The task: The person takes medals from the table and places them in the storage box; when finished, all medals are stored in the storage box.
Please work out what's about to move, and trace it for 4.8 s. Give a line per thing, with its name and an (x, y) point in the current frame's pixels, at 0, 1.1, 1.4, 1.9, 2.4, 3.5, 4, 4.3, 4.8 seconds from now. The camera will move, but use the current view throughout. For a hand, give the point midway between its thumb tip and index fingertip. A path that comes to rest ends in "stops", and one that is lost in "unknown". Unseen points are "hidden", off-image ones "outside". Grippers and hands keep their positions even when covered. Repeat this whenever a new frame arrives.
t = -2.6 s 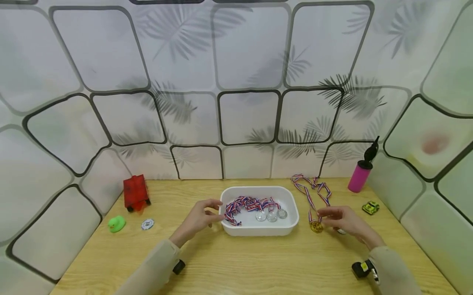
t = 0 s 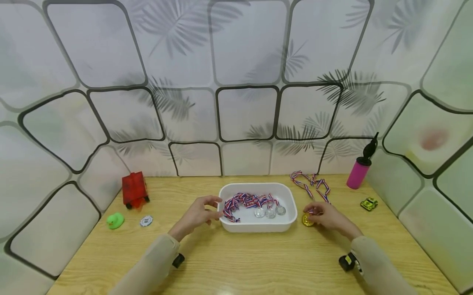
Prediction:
gold medal with striped ribbon: (307, 220) (310, 196) (312, 187) (314, 165) (311, 154) (290, 165) (271, 173) (260, 178) (245, 187)
right hand: (305, 215) (309, 187) (310, 175) (314, 153) (313, 138) (288, 150) (269, 160) (257, 165) (241, 175)

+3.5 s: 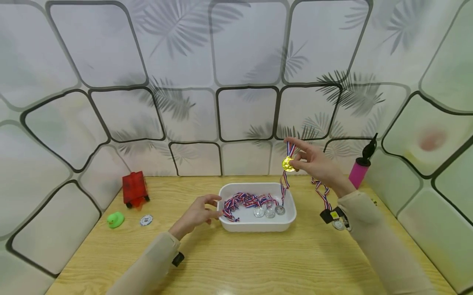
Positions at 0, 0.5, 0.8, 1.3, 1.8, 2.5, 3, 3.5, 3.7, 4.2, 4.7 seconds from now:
gold medal with striped ribbon: (289, 165) (271, 172) (260, 177) (244, 187) (233, 197) (230, 209) stops
right hand: (287, 150) (268, 160) (256, 165) (241, 174) (229, 186) (232, 203) (228, 205) (230, 207) (231, 207) (233, 203) (247, 198)

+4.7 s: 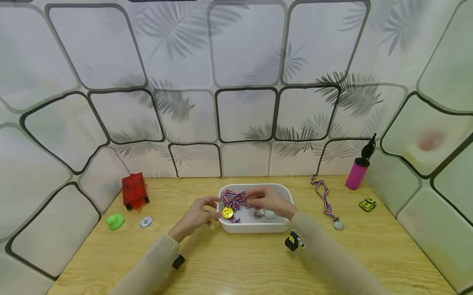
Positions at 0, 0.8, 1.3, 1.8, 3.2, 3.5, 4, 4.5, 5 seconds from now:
silver medal with striped ribbon: (338, 225) (338, 225) (338, 225) (338, 225) (337, 224) (338, 219) (332, 210) (324, 198) (319, 184)
right hand: (247, 199) (293, 201) (323, 206) (336, 220) (335, 225) (332, 221) (328, 208) (322, 195) (318, 176)

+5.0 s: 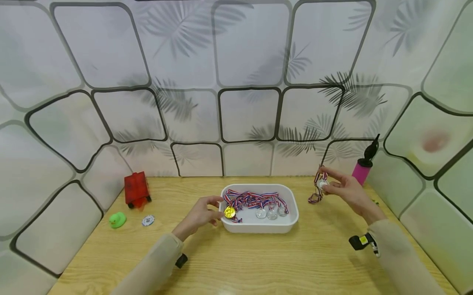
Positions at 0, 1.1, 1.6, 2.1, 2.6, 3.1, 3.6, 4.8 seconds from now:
silver medal with striped ribbon: (322, 184) (308, 163) (300, 167) (294, 170) (290, 177) (274, 177) (258, 187) (244, 204)
right hand: (321, 176) (308, 151) (299, 156) (292, 159) (287, 165) (270, 167) (250, 178) (240, 199)

